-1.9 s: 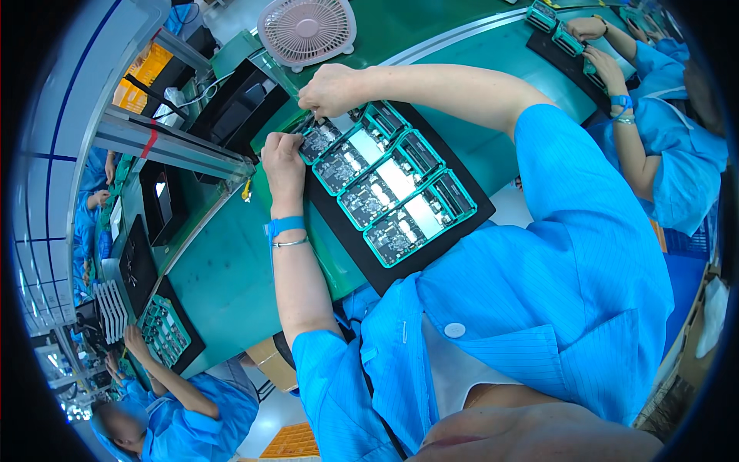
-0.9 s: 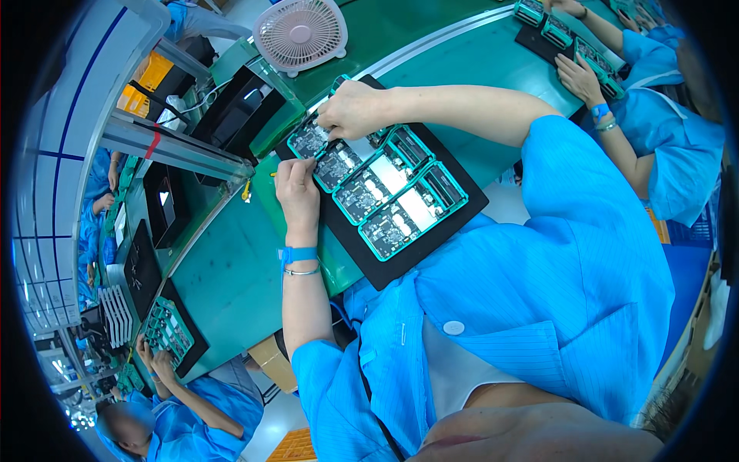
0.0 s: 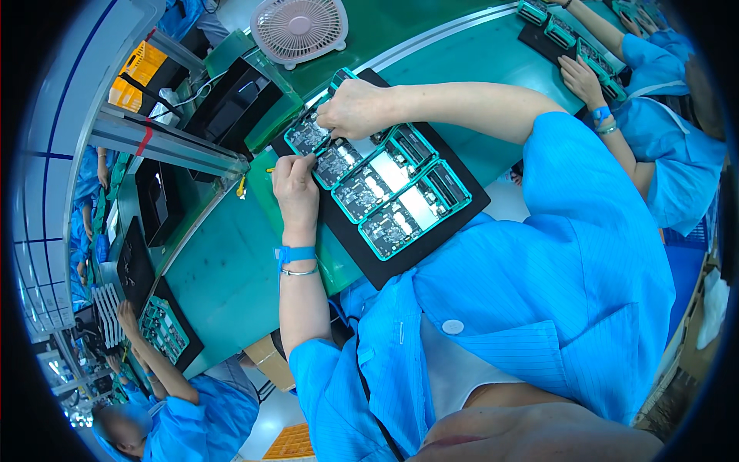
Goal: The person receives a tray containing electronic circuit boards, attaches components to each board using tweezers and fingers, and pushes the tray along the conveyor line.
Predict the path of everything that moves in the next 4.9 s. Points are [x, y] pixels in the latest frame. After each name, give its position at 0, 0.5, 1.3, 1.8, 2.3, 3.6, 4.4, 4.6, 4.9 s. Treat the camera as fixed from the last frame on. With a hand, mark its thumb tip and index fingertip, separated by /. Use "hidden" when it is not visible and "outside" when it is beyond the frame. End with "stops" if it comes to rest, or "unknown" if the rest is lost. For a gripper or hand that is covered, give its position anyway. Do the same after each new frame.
black metal tweezers: [322, 147] [323, 146] [347, 173] [349, 175] [350, 175] [359, 181] [377, 209] stops
right hand: [337, 136]/[335, 124] [338, 138]/[337, 125] [363, 163]/[367, 148] [365, 166]/[365, 153] [365, 166]/[365, 153] [370, 170]/[374, 156] [395, 201]/[400, 189] stops

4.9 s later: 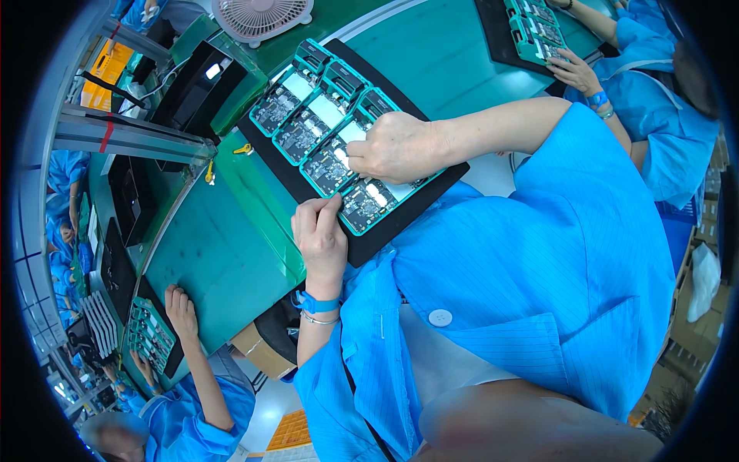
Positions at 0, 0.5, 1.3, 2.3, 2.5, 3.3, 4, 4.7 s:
black tray with four circuit boards in teal housings: [351, 152] [351, 152] [351, 152] [341, 143] [375, 130] [228, 251] stops
black metal tweezers: [349, 182] [349, 182] [357, 172] [395, 46] [441, 39] [196, 261] [195, 243] [198, 246]
small green pry stick: hidden hidden hidden [271, 245] [251, 266] [238, 260] [241, 248] [241, 251]
left hand: [332, 211]/[338, 198] [332, 211]/[339, 198] [320, 210]/[325, 201] [271, 248]/[269, 230] [245, 269]/[243, 256] [239, 264]/[235, 251] [239, 251]/[236, 238] [238, 253]/[234, 240]
right hand: [366, 170]/[372, 160] [365, 173]/[369, 160] [367, 151]/[373, 133] [400, 76]/[417, 70] [425, 70]/[445, 63] [201, 268]/[203, 256] [198, 253]/[203, 242] [200, 253]/[203, 244]

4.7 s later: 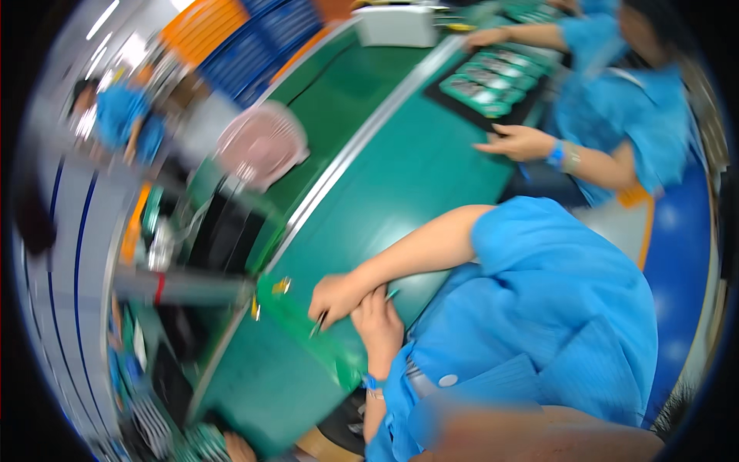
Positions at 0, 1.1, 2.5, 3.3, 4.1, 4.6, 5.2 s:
black tray with four circuit boards in teal housings: [208, 442] [208, 442] [325, 419] [342, 392] [378, 303] [374, 287] [373, 278]
black metal tweezers: [319, 323] [328, 304] [348, 308] [344, 294] [378, 182] [380, 200] [395, 192]
small green pry stick: [391, 295] [408, 298] [296, 409] outside [391, 366] [270, 293] [270, 256]
left hand: [385, 301]/[380, 282] [400, 310]/[396, 295] [300, 411]/[293, 412] [444, 439]/[439, 426] [409, 362]/[394, 360] [274, 304]/[264, 296] [268, 263]/[265, 259]
right hand: [324, 331]/[326, 319] [327, 315]/[334, 312] [349, 333]/[352, 331] [338, 321]/[350, 312] [375, 206]/[393, 201] [380, 222]/[383, 212] [391, 217]/[391, 207]

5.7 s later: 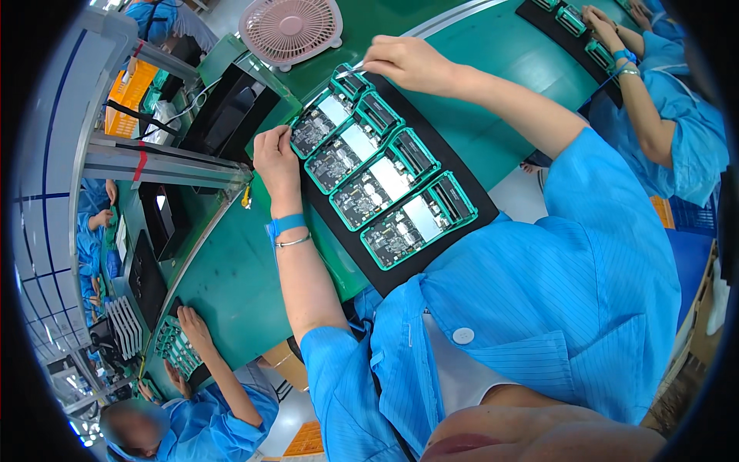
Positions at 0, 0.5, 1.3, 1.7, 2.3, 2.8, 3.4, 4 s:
black metal tweezers: [356, 68] [306, 107] [304, 112] [304, 113] [303, 115] [301, 116] [318, 146] [322, 143]
left hand: [286, 131]/[285, 129] [291, 135]/[292, 130] [290, 137]/[293, 132] [291, 137]/[293, 132] [292, 135]/[294, 134] [293, 141]/[295, 139] [305, 160]/[304, 156] [309, 166]/[313, 160]
right hand: [367, 66]/[368, 63] [314, 105]/[315, 94] [314, 109]/[313, 99] [315, 108]/[314, 99] [316, 110]/[316, 100] [314, 111]/[318, 99] [334, 138]/[331, 127] [338, 136]/[339, 122]

